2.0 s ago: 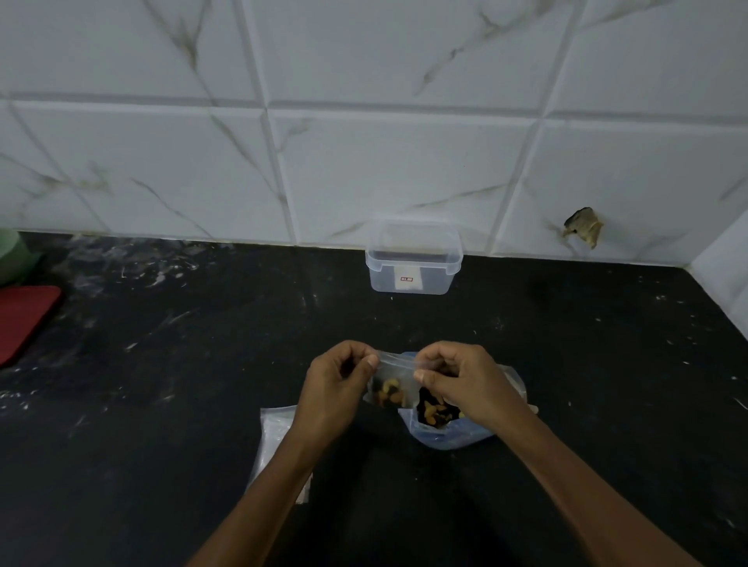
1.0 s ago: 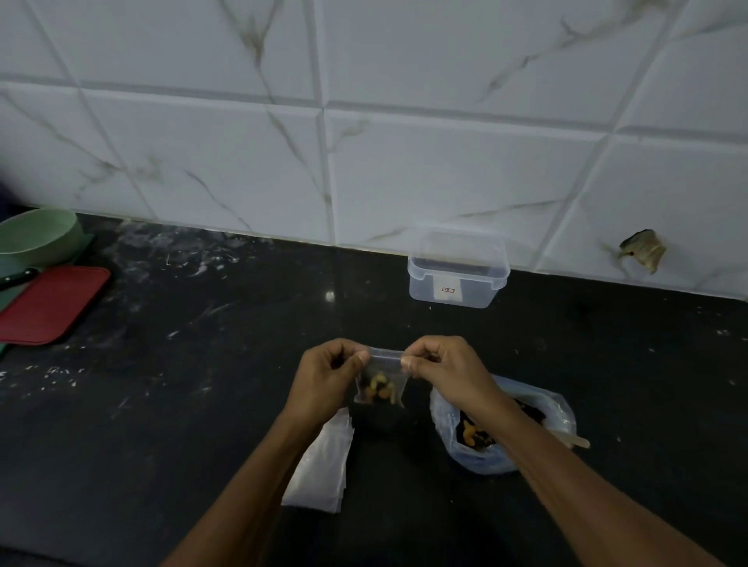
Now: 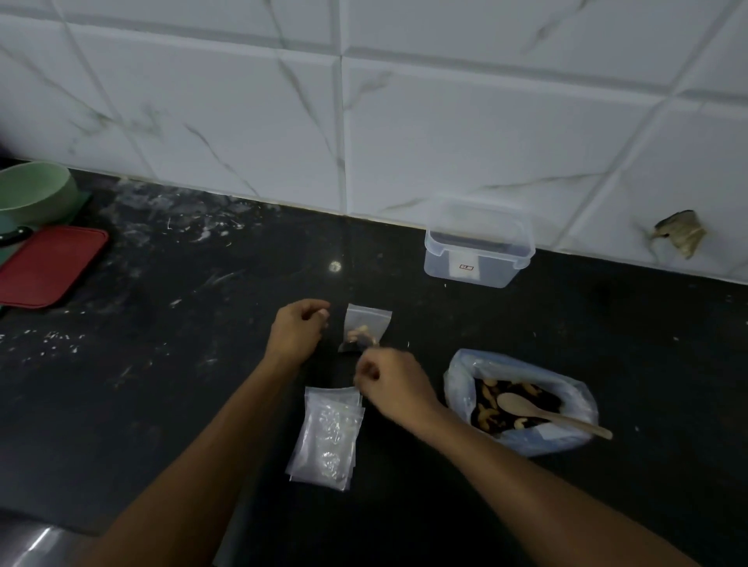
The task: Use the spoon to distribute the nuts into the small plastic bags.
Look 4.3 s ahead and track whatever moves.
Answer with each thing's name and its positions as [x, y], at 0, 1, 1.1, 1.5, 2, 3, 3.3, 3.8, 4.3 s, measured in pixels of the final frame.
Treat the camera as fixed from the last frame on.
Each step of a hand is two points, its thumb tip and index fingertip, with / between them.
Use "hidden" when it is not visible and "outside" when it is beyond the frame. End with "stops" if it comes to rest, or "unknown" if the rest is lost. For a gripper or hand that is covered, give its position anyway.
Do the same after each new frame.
small clear zip bag: hidden [458, 343] [483, 347] [532, 404] [529, 381] [489, 411] [491, 405] [504, 380] [518, 371]
small wooden spoon: [549, 416] [549, 416] [549, 416] [549, 416] [549, 416] [520, 409] [534, 408] [585, 370] [533, 368]
left hand: [320, 313]/[326, 303] [466, 353]/[463, 368] [484, 353]/[479, 371] [508, 397]/[502, 408] [559, 418]/[547, 341] [515, 452]/[508, 379] [518, 447]/[506, 368] [531, 414]/[512, 336] [547, 400]/[522, 339]
right hand: [359, 374]/[356, 371] [458, 355]/[468, 373] [480, 361]/[489, 375] [559, 402]/[550, 394] [564, 357]/[558, 380] [547, 409]/[534, 408] [566, 407]/[555, 406] [648, 383]/[632, 382] [567, 432]/[572, 413]

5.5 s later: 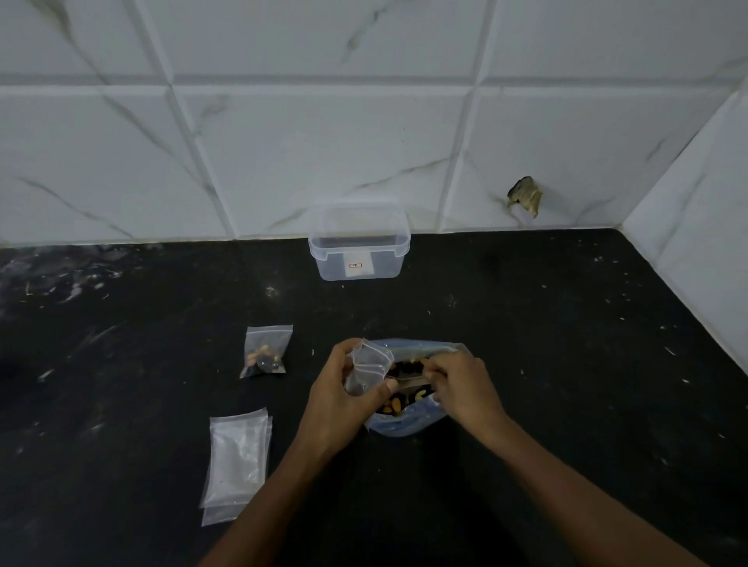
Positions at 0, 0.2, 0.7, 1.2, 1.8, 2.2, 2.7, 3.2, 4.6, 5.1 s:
small clear zip bag: [369, 368] [366, 367] [381, 356] [397, 353] [366, 363] [370, 363] [370, 362] [372, 362] [398, 353] [365, 354]
small wooden spoon: [418, 380] [427, 376] [463, 330] [417, 347] [449, 364] [429, 382] [416, 400] [431, 383] [412, 350] [453, 374]
left hand: [391, 385]/[374, 344] [386, 386]/[370, 342] [404, 376]/[381, 324] [417, 373]/[397, 328] [389, 377]/[371, 341] [392, 376]/[373, 339] [394, 375]/[374, 339] [395, 375]/[373, 336] [422, 371]/[399, 329] [390, 370]/[366, 332]
right hand: [432, 371]/[424, 382] [443, 366]/[434, 367] [496, 328]/[485, 330] [441, 372]/[435, 370] [469, 416]/[459, 388] [443, 382]/[434, 378] [443, 438]/[429, 425] [442, 376]/[434, 385] [439, 385]/[431, 374] [467, 361]/[458, 365]

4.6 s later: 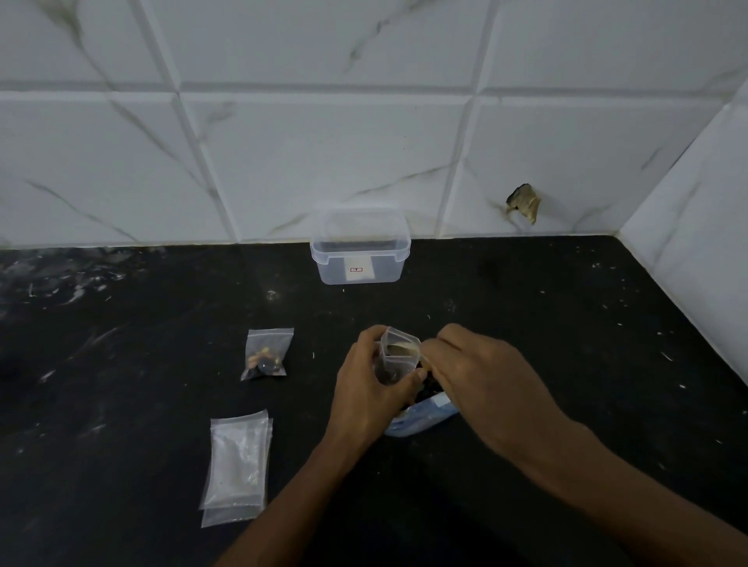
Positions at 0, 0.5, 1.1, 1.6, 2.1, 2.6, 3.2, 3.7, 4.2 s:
small clear zip bag: [399, 355] [366, 357] [368, 360] [369, 361] [388, 355] [365, 350] [391, 349] [396, 363] [395, 363]
small wooden spoon: [413, 352] [452, 377] [424, 380] [447, 360] [421, 343] [465, 337] [449, 366] [439, 385] [439, 385]
left hand: [422, 373]/[399, 332] [390, 372]/[367, 334] [392, 377]/[371, 338] [394, 377]/[371, 338] [410, 373]/[389, 334] [393, 364]/[363, 326] [417, 364]/[391, 323] [376, 338]/[386, 339] [383, 340]/[393, 341]
right hand: [438, 387]/[430, 376] [466, 365]/[457, 368] [438, 373]/[431, 372] [473, 357]/[462, 359] [436, 353]/[429, 356] [486, 333]/[476, 332] [401, 367]/[401, 345] [416, 346]/[406, 349] [405, 345]/[398, 350]

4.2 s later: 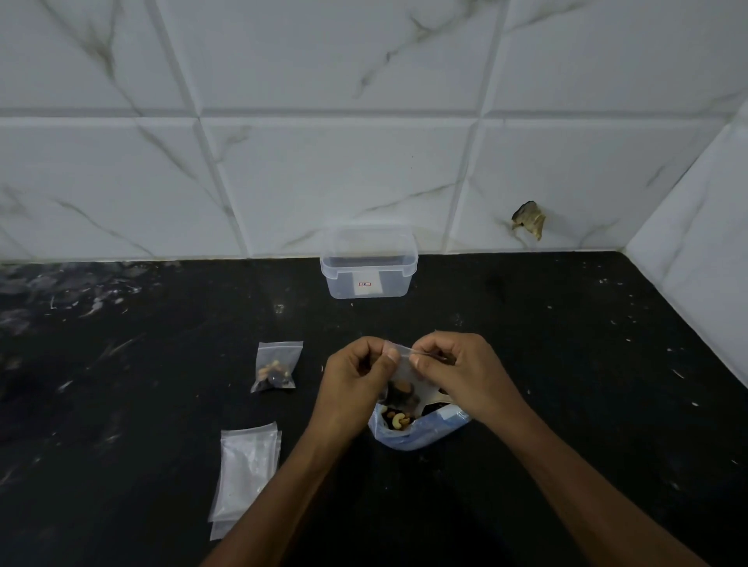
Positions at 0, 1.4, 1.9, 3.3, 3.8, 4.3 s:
small clear zip bag: [403, 376] [349, 383] [273, 373] stops
left hand: [392, 354]/[401, 355] [321, 362]/[333, 366] [246, 347]/[256, 350] [241, 484]/[237, 480] [243, 493]/[241, 495] [249, 456]/[254, 471]
right hand: [413, 358]/[406, 363] [378, 371]/[372, 374] [293, 356]/[289, 354] [257, 455]/[262, 430] [256, 457]/[261, 460] [266, 450]/[264, 458]

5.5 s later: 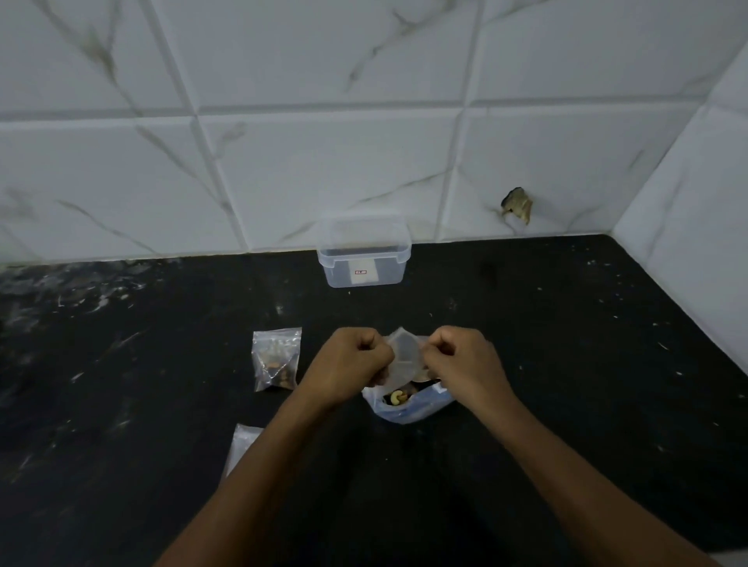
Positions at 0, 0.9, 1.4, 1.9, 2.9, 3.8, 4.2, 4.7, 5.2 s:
small clear zip bag: [402, 360] [389, 333] [374, 372] [377, 371] [402, 341] [372, 351] [376, 352] [376, 344] [405, 342]
small wooden spoon: [448, 375] [448, 375] [448, 367] [432, 378] [413, 340] [457, 360] [424, 385] [454, 363] [444, 326]
left hand: [387, 354]/[389, 365] [410, 347]/[398, 313] [393, 387]/[384, 347] [397, 384]/[390, 347] [423, 350]/[407, 320] [396, 358]/[376, 327] [399, 360]/[380, 330] [394, 356]/[376, 319] [420, 356]/[406, 318]
right hand: [424, 348]/[423, 360] [444, 330]/[454, 344] [461, 353]/[457, 360] [448, 366]/[442, 373] [438, 371]/[439, 362] [464, 358]/[459, 359] [433, 376]/[427, 387] [482, 359]/[470, 362] [468, 315]/[459, 323]

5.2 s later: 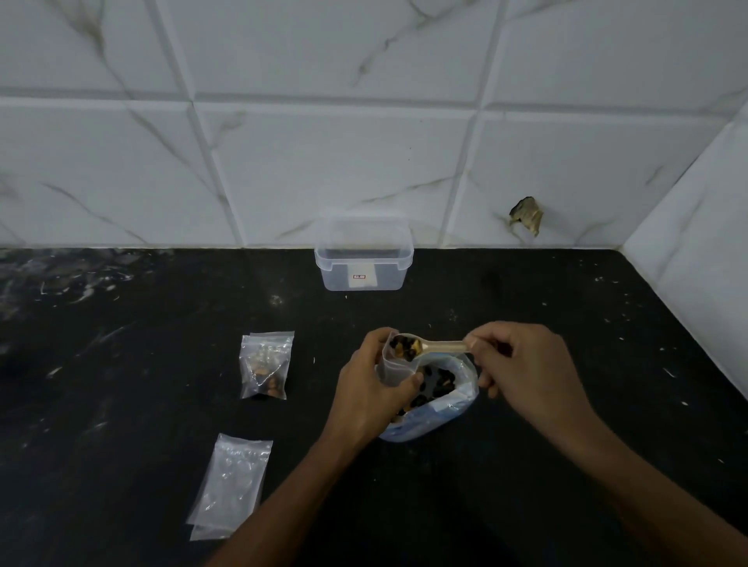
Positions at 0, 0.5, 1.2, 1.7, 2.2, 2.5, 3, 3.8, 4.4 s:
small clear zip bag: [401, 361] [379, 357] [363, 371] [363, 372] [379, 360] [393, 359] [365, 355] [380, 358] [389, 383]
small wooden spoon: [444, 346] [459, 340] [443, 384] [433, 392] [454, 334] [428, 357] [458, 334] hidden hidden
left hand: [416, 377]/[404, 335] [400, 371]/[384, 337] [383, 383]/[366, 345] [381, 384]/[365, 345] [397, 373]/[387, 338] [411, 372]/[402, 340] [390, 365]/[370, 330] [407, 369]/[384, 335] [371, 357]/[381, 356]
right hand: [471, 339]/[461, 348] [481, 348]/[472, 345] [454, 382]/[446, 386] [450, 390]/[439, 392] [492, 331]/[480, 333] [443, 369]/[434, 367] [486, 339]/[477, 333] [411, 369]/[404, 362] [402, 364]/[391, 364]

